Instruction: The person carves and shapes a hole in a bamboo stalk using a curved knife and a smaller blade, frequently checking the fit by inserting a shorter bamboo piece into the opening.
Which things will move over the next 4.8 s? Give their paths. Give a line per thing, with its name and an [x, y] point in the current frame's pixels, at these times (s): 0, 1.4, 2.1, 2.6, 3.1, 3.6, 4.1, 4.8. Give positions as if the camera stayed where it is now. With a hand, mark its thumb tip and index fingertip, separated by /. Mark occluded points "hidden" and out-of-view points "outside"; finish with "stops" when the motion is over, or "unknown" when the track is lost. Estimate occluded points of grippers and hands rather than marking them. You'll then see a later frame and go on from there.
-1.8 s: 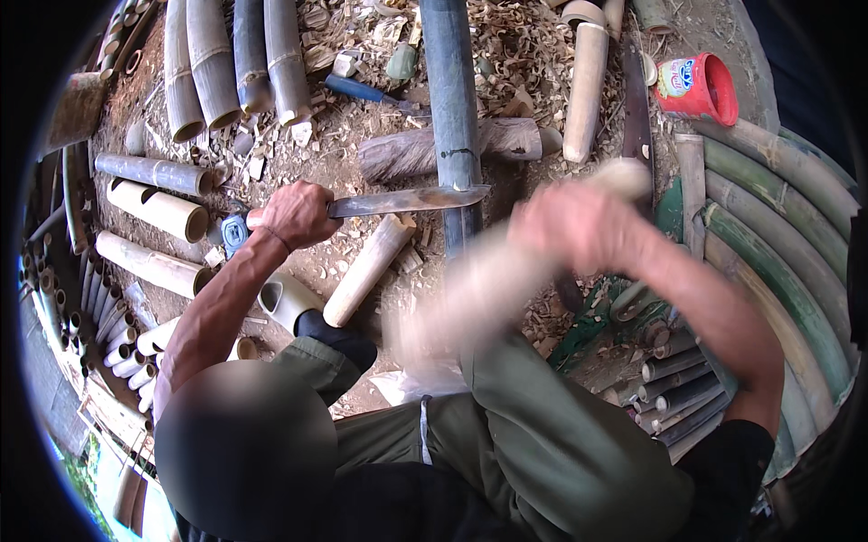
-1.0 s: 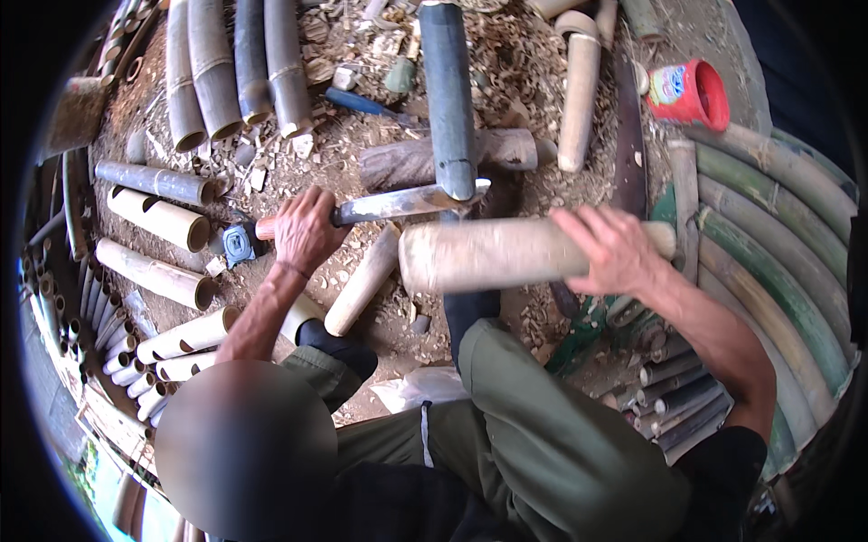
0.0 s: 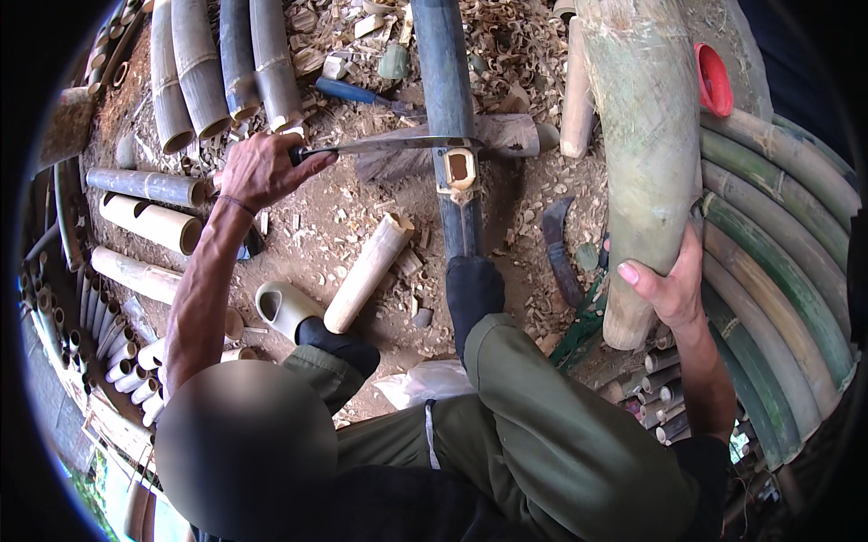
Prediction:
long machete with wooden handle: [359, 146] [361, 156] [359, 203] [228, 97] [311, 73] [320, 76] stops
thick pale wooden mallet: [648, 163] [559, 115] [475, 263] [536, 287] [531, 298] stops
curved knife with dark handle: [560, 257] [560, 257] [560, 257] [560, 257] [568, 265] outside [418, 2] outside
left hand: [333, 162]/[292, 162] [340, 167]/[295, 177] [333, 221]/[319, 210] [243, 105]/[230, 136] [324, 103]/[283, 95] [495, 221]/[549, 235] [479, 218]/[482, 247] [441, 170]/[461, 173]
right hand: [625, 268]/[637, 191] [534, 178]/[595, 82] [558, 248]/[533, 184] [536, 325]/[571, 278] [552, 259]/[565, 235] [542, 231]/[522, 192] [472, 260]/[481, 238] [480, 179]/[491, 176]

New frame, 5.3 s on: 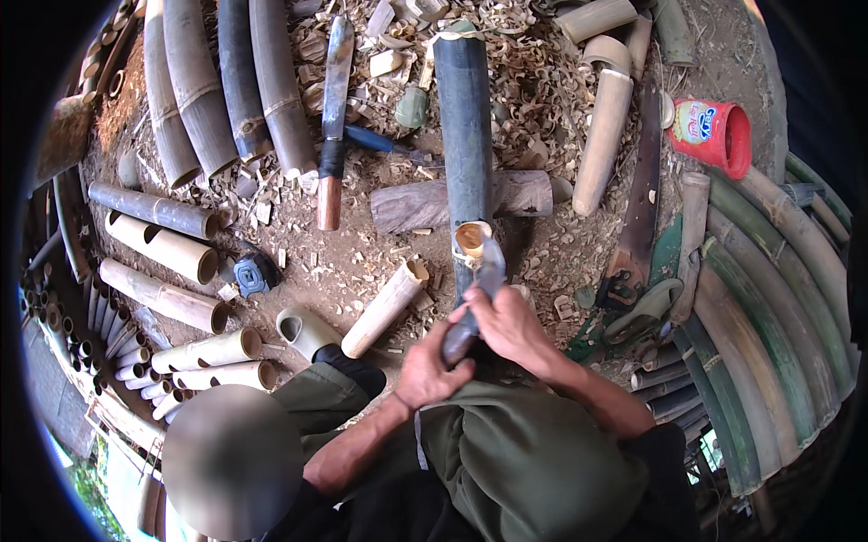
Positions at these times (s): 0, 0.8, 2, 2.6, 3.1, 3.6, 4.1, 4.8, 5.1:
curved knife with dark handle: [476, 301] [454, 278] [490, 293] [479, 218] [554, 317] [484, 212] [469, 227] [499, 242] [476, 273]
left hand: [469, 362]/[455, 319] [399, 283]/[400, 276] [490, 345]/[473, 297] [452, 232]/[436, 235] [515, 365]/[472, 313] [516, 246]/[531, 266] [523, 249]/[533, 268] [511, 265]/[536, 262] [484, 277]/[482, 304]
right hand: [472, 289]/[475, 303] [462, 265]/[436, 267] [486, 277]/[478, 294] [492, 235]/[478, 224] [510, 295]/[492, 278] [536, 278]/[533, 250] [534, 280]/[535, 259] [537, 294]/[536, 269] [481, 316]/[485, 288]

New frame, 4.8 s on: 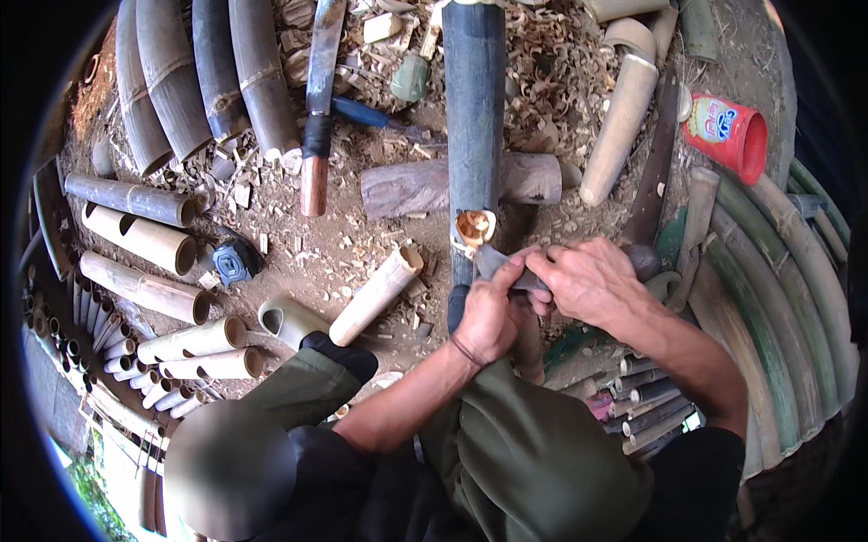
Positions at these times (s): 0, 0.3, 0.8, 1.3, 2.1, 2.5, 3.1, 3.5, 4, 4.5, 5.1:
curved knife with dark handle: [540, 275] [483, 290] [522, 252] [525, 263] [433, 245] [452, 257] [474, 288] [433, 289] [459, 309] [460, 293] [421, 263]
left hand: [514, 257]/[540, 253] [484, 267]/[480, 294] [513, 229]/[530, 253] [528, 317]/[510, 270] [387, 252]/[377, 243] [414, 242]/[401, 247] [464, 335]/[452, 310] [373, 305]/[383, 289] [411, 316]/[414, 306] [437, 337]/[433, 308] [394, 286]/[379, 272]
right hand: [540, 289]/[541, 262] [479, 306]/[484, 278] [528, 261]/[528, 234] [517, 267]/[531, 253] [476, 226]/[450, 226] [474, 239]/[447, 234] [469, 272]/[462, 283] [450, 270]/[425, 273] [466, 300]/[450, 295] [459, 276]/[450, 285] [425, 250]/[409, 250]

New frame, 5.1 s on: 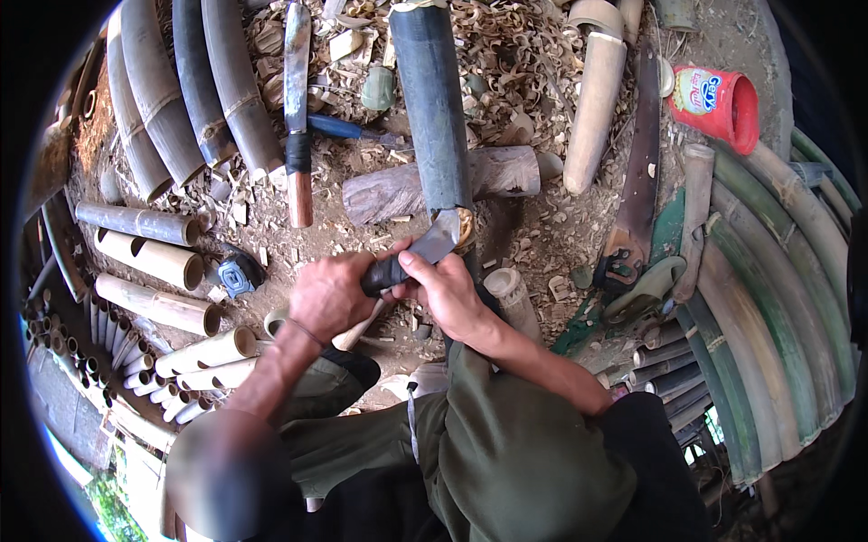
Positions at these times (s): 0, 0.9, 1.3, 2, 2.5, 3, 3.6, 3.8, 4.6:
curved knife with dark handle: [404, 264] [608, 273] [573, 277] [498, 246] [506, 262] [512, 268] [459, 286] [453, 284] [499, 290]
left hand: [381, 288]/[367, 276] [494, 290]/[479, 230] [491, 293]/[475, 230] [479, 222]/[507, 226] [476, 239]/[505, 231] [493, 250]/[517, 261] [452, 266]/[446, 274] [449, 255]/[439, 263] [487, 257]/[512, 254]
right hand: [404, 251]/[391, 252] [622, 249]/[602, 248] [556, 289]/[564, 253] [514, 254]/[516, 243] [520, 266]/[521, 259] [530, 279]/[522, 266] [443, 297]/[455, 276] [442, 298]/[453, 270] [520, 308]/[510, 275]

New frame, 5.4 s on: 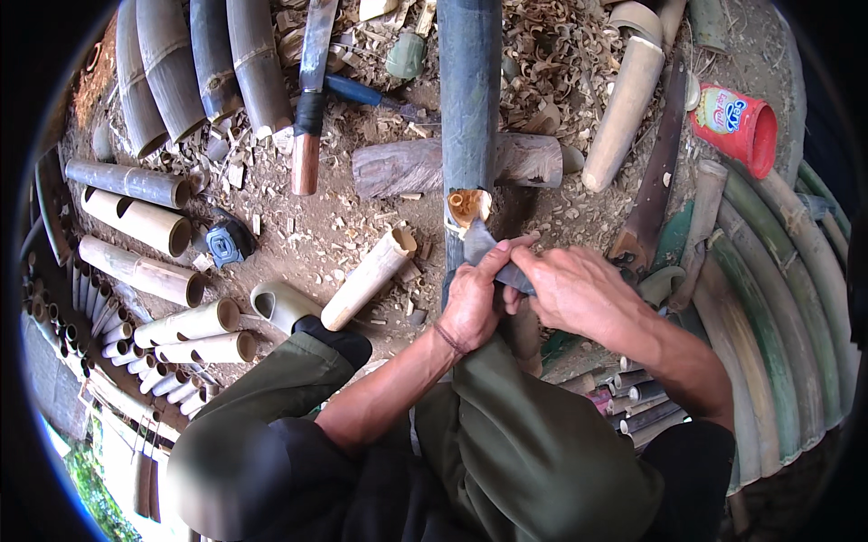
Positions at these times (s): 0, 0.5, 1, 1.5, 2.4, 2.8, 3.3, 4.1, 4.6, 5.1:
curved knife with dark handle: [514, 275] [467, 278] [519, 247] [530, 174] [481, 298] [406, 263] [485, 275] [452, 295] [457, 280] [431, 259]
left hand: [502, 241]/[529, 244] [467, 241]/[455, 267] [513, 225]/[523, 241] [444, 205]/[506, 221] [432, 328]/[428, 270] [355, 282]/[361, 261] [479, 330]/[462, 274] [391, 302]/[396, 289] [431, 326]/[425, 299] [430, 303]/[418, 286]
right hand: [537, 288]/[531, 262] [460, 298]/[469, 254] [521, 269]/[522, 232] [503, 213]/[509, 209] [498, 279]/[476, 271] [445, 257]/[415, 252] [478, 248]/[471, 263] [459, 281]/[442, 276] [458, 258]/[452, 276] [419, 259]/[426, 260]

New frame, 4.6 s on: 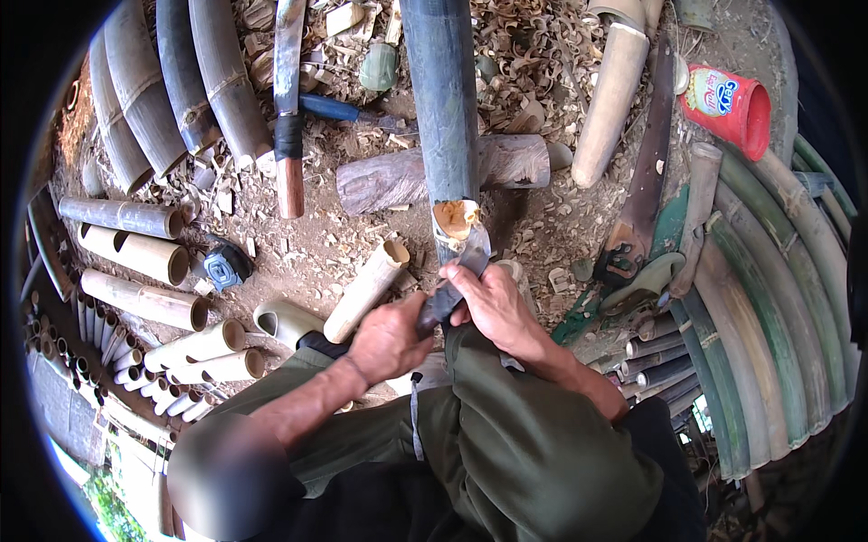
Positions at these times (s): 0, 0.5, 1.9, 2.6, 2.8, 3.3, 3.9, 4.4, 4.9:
curved knife with dark handle: [452, 287] [424, 268] [609, 246] [555, 231] [568, 218] [532, 310] [497, 322] [498, 308] [512, 283]
left hand: [430, 334]/[422, 308] [428, 311]/[415, 295] [434, 258]/[408, 179] [483, 225]/[440, 196] [484, 227]/[447, 193] [479, 248]/[458, 192] [477, 244]/[460, 193] [486, 236]/[462, 195] [491, 221]/[459, 192]
right hand: [450, 266]/[447, 283] [412, 271]/[419, 269] [598, 244]/[612, 207] [540, 223]/[550, 214] [578, 196]/[578, 199] [503, 312]/[517, 304] [477, 352]/[476, 335] [485, 338]/[479, 326] [500, 311]/[497, 302]

